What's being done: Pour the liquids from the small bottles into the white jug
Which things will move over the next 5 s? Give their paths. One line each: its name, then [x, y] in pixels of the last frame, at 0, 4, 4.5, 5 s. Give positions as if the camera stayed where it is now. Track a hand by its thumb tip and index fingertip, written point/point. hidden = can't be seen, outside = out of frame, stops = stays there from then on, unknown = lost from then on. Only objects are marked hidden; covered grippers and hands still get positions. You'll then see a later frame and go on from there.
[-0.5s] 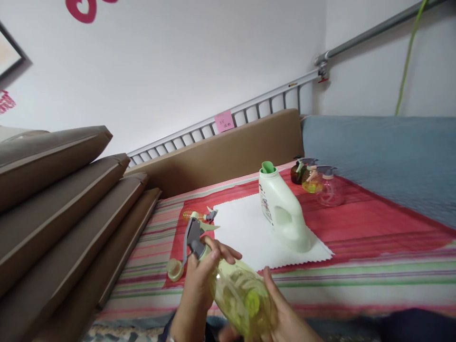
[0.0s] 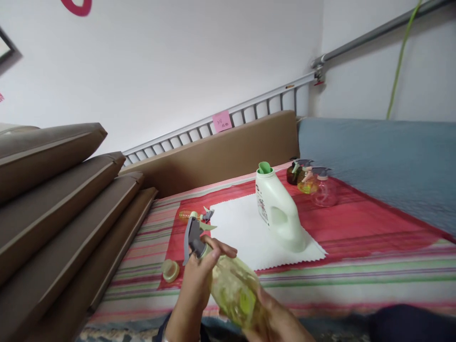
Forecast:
round smooth yellow spray bottle: [234, 287] [335, 209] stops
ribbed yellow bottle: [185, 216] [187, 217] [219, 257] [258, 290]
grey trigger spray head with tube: [208, 215] [205, 209] [186, 220] [221, 251]
left hand: [221, 247]/[221, 255] [203, 214]/[206, 215] [203, 237]/[207, 231] [248, 271]/[239, 248]

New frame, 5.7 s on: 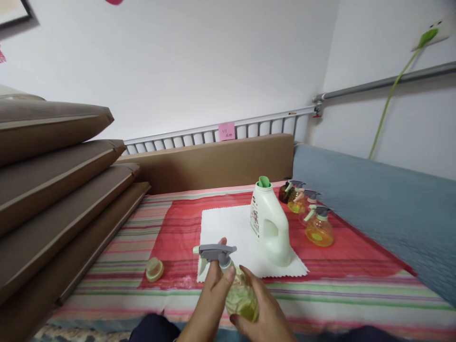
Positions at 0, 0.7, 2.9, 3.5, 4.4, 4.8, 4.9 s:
ribbed yellow bottle: [241, 296] [239, 292] hidden [233, 254] stops
grey trigger spray head with tube: [216, 254] [211, 259] hidden [240, 265] stops
white jug with green spout: [269, 223] [269, 223] [269, 223] [290, 243] [300, 246] [301, 238] [302, 238]
right hand: [241, 313]/[240, 268] [235, 306]/[239, 267] [289, 224]/[293, 219] [285, 220]/[294, 229] [282, 240]/[285, 237] [279, 237]/[281, 231] [278, 237]/[281, 230]

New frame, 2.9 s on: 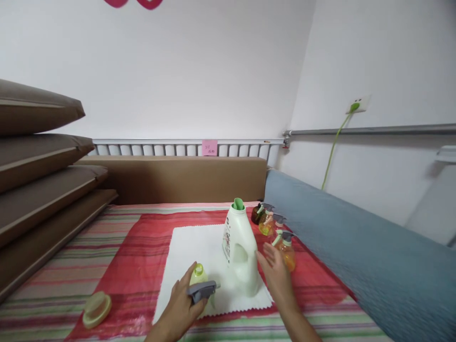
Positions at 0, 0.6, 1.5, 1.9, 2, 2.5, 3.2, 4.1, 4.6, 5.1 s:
white jug with green spout: [240, 248] [255, 275] [258, 281] [260, 272] [260, 272] [260, 270] [259, 268] stops
right hand: [257, 251]/[262, 245] [253, 248]/[262, 257] [249, 272]/[252, 267] [246, 268]/[249, 261] [246, 269]/[249, 260] [244, 269]/[249, 259] [243, 269]/[249, 260] [241, 269]/[249, 258] stops

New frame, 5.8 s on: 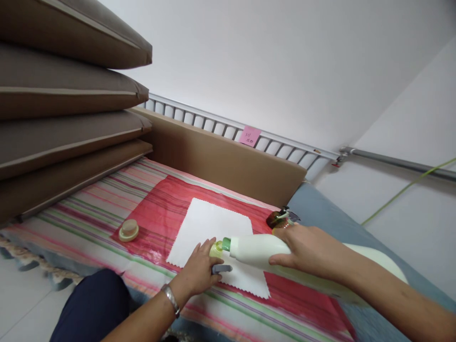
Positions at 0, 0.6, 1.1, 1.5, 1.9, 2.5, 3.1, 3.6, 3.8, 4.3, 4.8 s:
grey trigger spray head with tube: [221, 268] [221, 268] [221, 268] [221, 268] [221, 268] [221, 268] [218, 264] [215, 261] [215, 261] [217, 257] [222, 188]
white jug with green spout: [300, 262] [300, 261] [300, 260] [300, 258] [300, 256] [299, 253] [285, 277] [273, 240] [260, 233] stops
right hand: [273, 257]/[280, 249] [273, 256]/[279, 248] [272, 257]/[279, 248] [271, 254]/[277, 246] [270, 254]/[276, 245] [268, 250]/[276, 243] [270, 257]/[275, 257] [292, 244]/[293, 254] [274, 242]/[274, 250] [264, 247]/[266, 252] [281, 265]/[282, 257]

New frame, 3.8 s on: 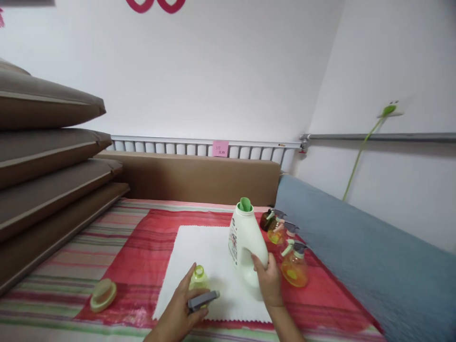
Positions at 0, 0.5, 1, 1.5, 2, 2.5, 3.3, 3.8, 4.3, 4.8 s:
ribbed yellow bottle: [199, 282] [199, 281] [202, 290] [202, 290] [202, 290] [202, 290] [190, 289] [176, 336] outside outside
grey trigger spray head with tube: [203, 299] [203, 293] [176, 218] [189, 214] [193, 225] [198, 259] [186, 251] [171, 267] [168, 282] [155, 293]
left hand: [207, 312]/[211, 291] [211, 306]/[212, 285] [180, 225]/[186, 220] [195, 218]/[197, 218] [200, 231]/[200, 225] [207, 263]/[207, 260] [191, 261]/[198, 261] [166, 283]/[175, 273] [164, 291]/[171, 279] [169, 308]/[173, 288]
right hand: [257, 252]/[261, 262] [253, 260]/[258, 265] [267, 279]/[266, 268] [238, 290]/[234, 282] [232, 298]/[228, 290] [220, 312]/[215, 293] [185, 313]/[196, 270] outside/[187, 293] outside/[184, 299] outside/[182, 307]

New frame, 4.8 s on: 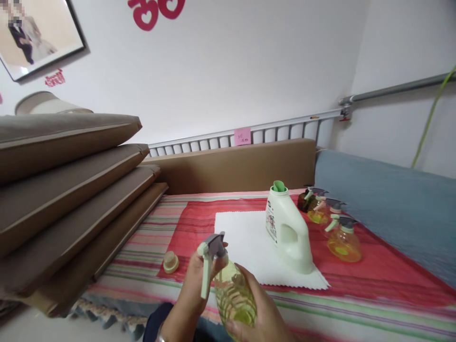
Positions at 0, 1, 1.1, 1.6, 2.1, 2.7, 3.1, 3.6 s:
grey trigger spray head with tube: [214, 248] [215, 235] [216, 235] [211, 239] [210, 236] [216, 238] [215, 240] [217, 247]
left hand: [227, 256]/[225, 247] [217, 249]/[223, 244] [217, 250]/[222, 243] [214, 252]/[218, 243] [214, 254]/[215, 241] [217, 256]/[221, 247] [217, 260]/[223, 248] [218, 273]/[223, 260]
right hand: [232, 319]/[234, 264] [229, 316]/[229, 263] [229, 315]/[230, 263] [227, 322]/[231, 263] [227, 315]/[231, 260] [231, 326]/[227, 263] [238, 336]/[222, 267] [232, 338]/[222, 269]

